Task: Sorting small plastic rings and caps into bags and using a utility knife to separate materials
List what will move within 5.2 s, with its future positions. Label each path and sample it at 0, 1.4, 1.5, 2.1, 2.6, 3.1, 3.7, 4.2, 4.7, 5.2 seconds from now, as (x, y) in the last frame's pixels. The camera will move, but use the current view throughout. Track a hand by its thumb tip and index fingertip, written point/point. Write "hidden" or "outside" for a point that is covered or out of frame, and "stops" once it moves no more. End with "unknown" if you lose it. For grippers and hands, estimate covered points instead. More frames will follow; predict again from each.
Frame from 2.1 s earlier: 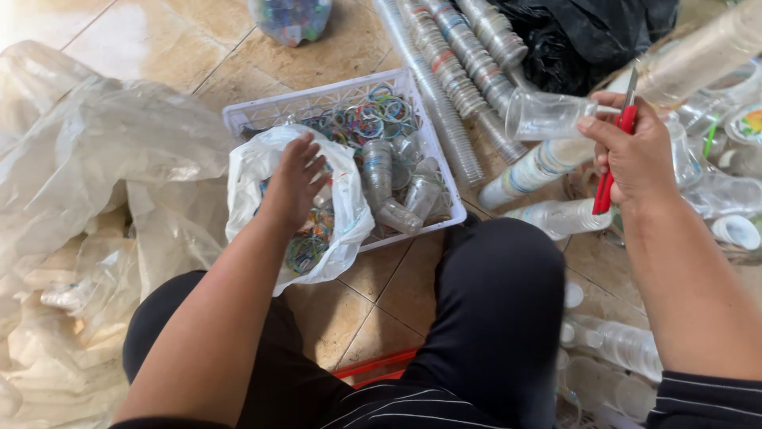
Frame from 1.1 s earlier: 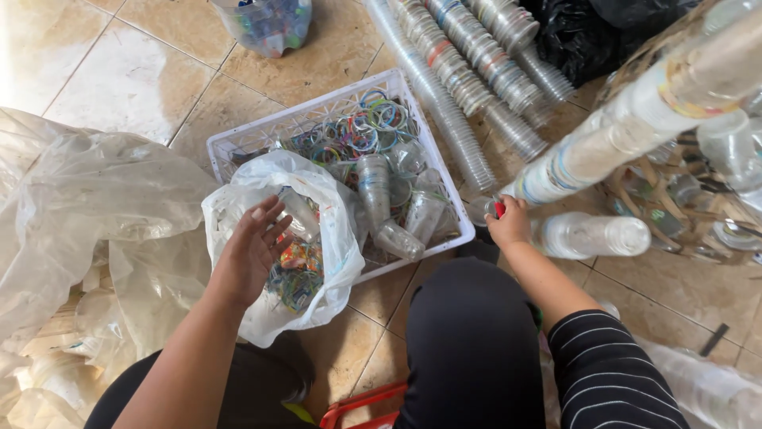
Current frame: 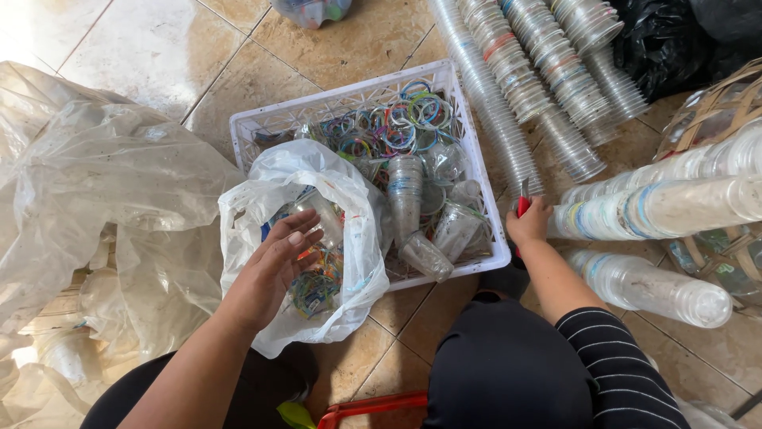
red utility knife: (523, 205) (501, 251) (522, 262) (371, 300) (368, 278) (355, 275) (341, 258) (346, 276) (320, 258) (345, 274)
clear plastic cup with blue film rim: (425, 256) (439, 251) (435, 257) (224, 318) (203, 288) (204, 282) (201, 288) (203, 295) (198, 293) (201, 300)
left hand: (297, 232)/(311, 207) (302, 245)/(301, 205) (310, 245)/(301, 209) (282, 270)/(278, 209) (294, 255)/(233, 196) (308, 258)/(240, 194) (296, 265)/(246, 211) (297, 260)/(235, 219) (293, 267)/(228, 223) (293, 277)/(235, 226)
right hand: (512, 212)/(531, 199) (461, 266)/(476, 241) (472, 258)/(485, 243) (319, 289)/(344, 256) (330, 249)/(322, 219) (321, 255)/(304, 221) (323, 251)/(302, 220) (318, 255)/(298, 225) (307, 259)/(287, 236) (321, 254)/(299, 222)

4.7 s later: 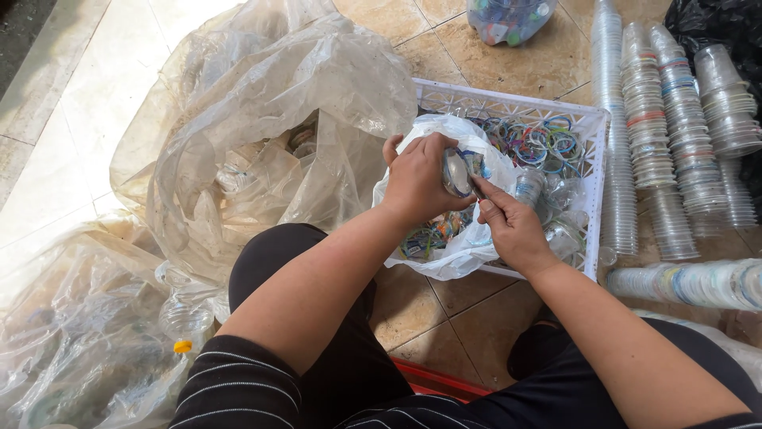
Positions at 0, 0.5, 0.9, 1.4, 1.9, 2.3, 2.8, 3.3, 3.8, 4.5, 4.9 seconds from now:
red utility knife: (491, 205) (500, 228) (486, 205) (503, 233) (479, 208) (499, 209) (480, 208) (478, 203) (517, 234) (496, 199) (479, 201)
clear plastic cup with blue film rim: (452, 173) (452, 178) (451, 179) (451, 188) (449, 191) (449, 192) (444, 192) (436, 192) (433, 195) (461, 172) (451, 175)
left hand: (475, 200)/(452, 144) (471, 208)/(454, 149) (471, 206)/(453, 155) (471, 218)/(453, 170) (471, 216)/(454, 170) (467, 217)/(452, 170) (464, 218)/(447, 165) (459, 211)/(444, 169) (453, 214)/(446, 176) (451, 180)/(458, 160) (456, 195)/(453, 188)
right hand: (481, 201)/(471, 178) (491, 203)/(481, 173) (485, 204)/(471, 180) (491, 208)/(478, 178) (479, 205)/(466, 184) (501, 199)/(486, 178) (487, 212)/(471, 187) (480, 210)/(469, 188) (502, 203)/(487, 179) (495, 200)/(487, 177) (480, 206)/(472, 183)

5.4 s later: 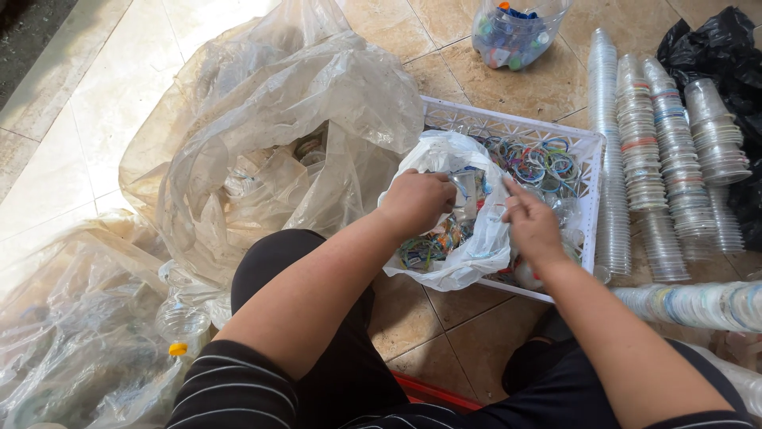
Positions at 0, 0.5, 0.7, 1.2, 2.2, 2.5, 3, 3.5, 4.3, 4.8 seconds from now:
red utility knife: (514, 203) (506, 244) (507, 243) (512, 243) (500, 240) (486, 221) (517, 234) (509, 239) (495, 222) (517, 232)
clear plastic cup with blue film rim: (455, 195) (440, 215) (443, 219) (442, 224) (440, 233) (443, 231) (449, 220) (442, 226) (447, 221) (446, 218)
left hand: (449, 209)/(451, 203) (443, 195)/(444, 193) (443, 189)/(445, 186) (445, 187)/(450, 188) (453, 202)/(449, 204) (452, 196)/(446, 199) (459, 187)/(452, 187) stops
right hand: (512, 201)/(504, 181) (491, 214)/(478, 184) (491, 214)/(475, 188) (499, 216)/(481, 199) (489, 223)/(470, 201) (487, 218)/(471, 196) (509, 203)/(496, 185) (492, 213)/(474, 193) (491, 205)/(479, 186) (507, 200)/(498, 187)

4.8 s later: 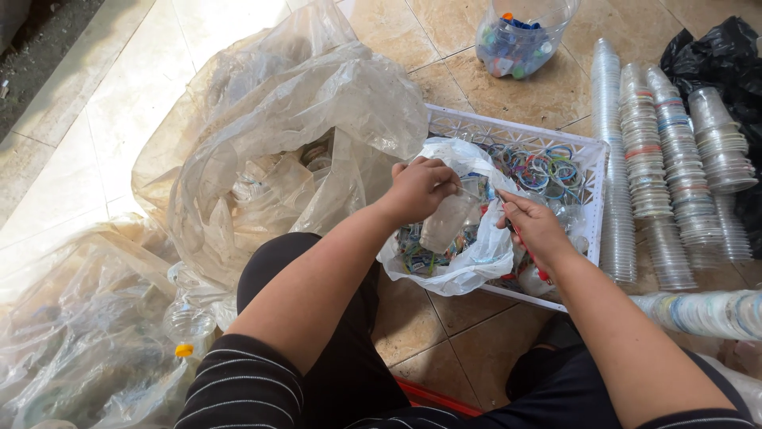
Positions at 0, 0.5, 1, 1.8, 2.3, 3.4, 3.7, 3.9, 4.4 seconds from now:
red utility knife: (519, 236) (518, 240) (495, 222) (527, 233) (515, 241) (517, 237) (514, 237) (505, 231) (492, 205)
right hand: (509, 204)/(501, 191) (504, 210)/(486, 189) (493, 211)/(480, 193) (517, 196)/(508, 180) (498, 208)/(484, 185) (503, 207)/(494, 172) (499, 205)/(486, 186) (493, 208)/(481, 191) (489, 201)/(486, 183)

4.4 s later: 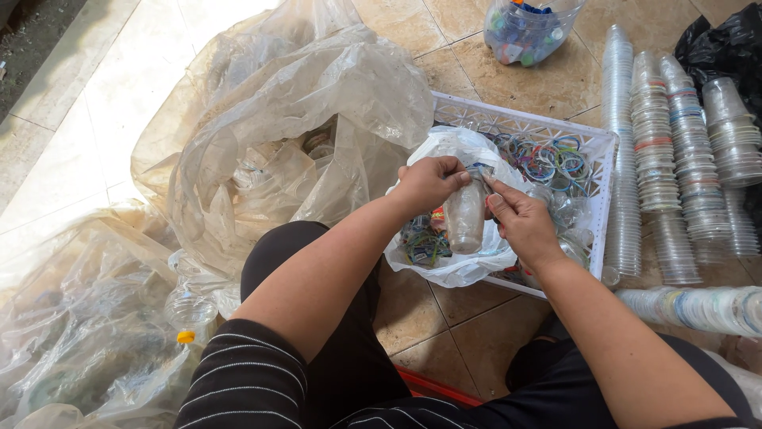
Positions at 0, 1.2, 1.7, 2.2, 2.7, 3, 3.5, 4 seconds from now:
red utility knife: (498, 200) (514, 228) (509, 239) (497, 211) (494, 205) (538, 232) (506, 239) (494, 208)
clear plastic cup with blue film rim: (464, 214) (472, 175) (473, 172) (474, 170) (471, 181) (464, 184) (470, 175) (471, 177)
left hand: (465, 174)/(466, 182) (466, 183)/(468, 182) (480, 185)/(467, 182) (479, 191)/(469, 186) (474, 187)/(461, 185) (465, 187)/(454, 184) (476, 186)/(464, 182) (477, 190)/(466, 181)
right hand: (495, 196)/(492, 177) (507, 205)/(498, 174) (499, 200)/(497, 169) (493, 203)/(489, 180) (493, 200)/(486, 179) (529, 189)/(516, 169) (495, 201)/(492, 175) (495, 201)/(486, 184)

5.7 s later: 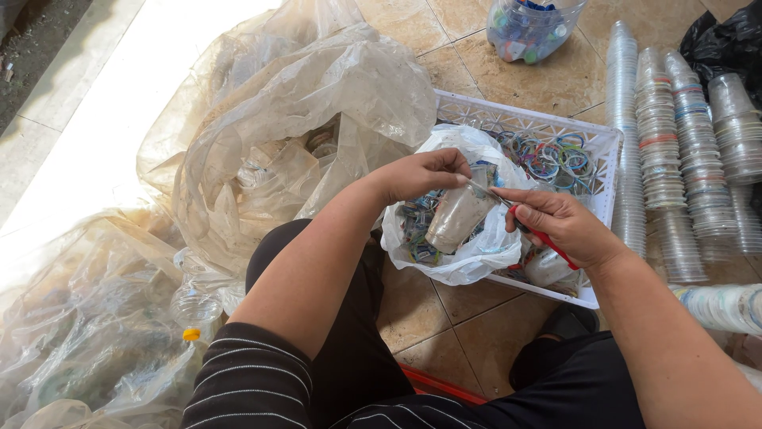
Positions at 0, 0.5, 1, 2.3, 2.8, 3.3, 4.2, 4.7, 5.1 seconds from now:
red utility knife: (536, 231) (519, 222) (529, 242) (544, 229) (537, 231) (532, 233) (512, 206) (543, 226) (535, 232)
clear plastic cup with blue film rim: (458, 217) (466, 215) (453, 228) (466, 216) (459, 198) (459, 208) (462, 201) (464, 183) (458, 208)
left hand: (466, 180)/(468, 180) (478, 182)/(473, 184) (464, 190)/(462, 196) (480, 185)/(471, 182) (466, 179)/(460, 176) (464, 179)/(463, 180) (476, 185)/(469, 183) (465, 176)/(458, 172) (468, 181)/(465, 179)
right hand: (521, 209)/(500, 190) (511, 195)/(501, 177) (503, 217)/(483, 193) (534, 182)/(529, 165) (523, 203)/(504, 167) (511, 211)/(491, 189) (508, 190)/(501, 172) (526, 192)/(510, 163) (516, 208)/(495, 186)

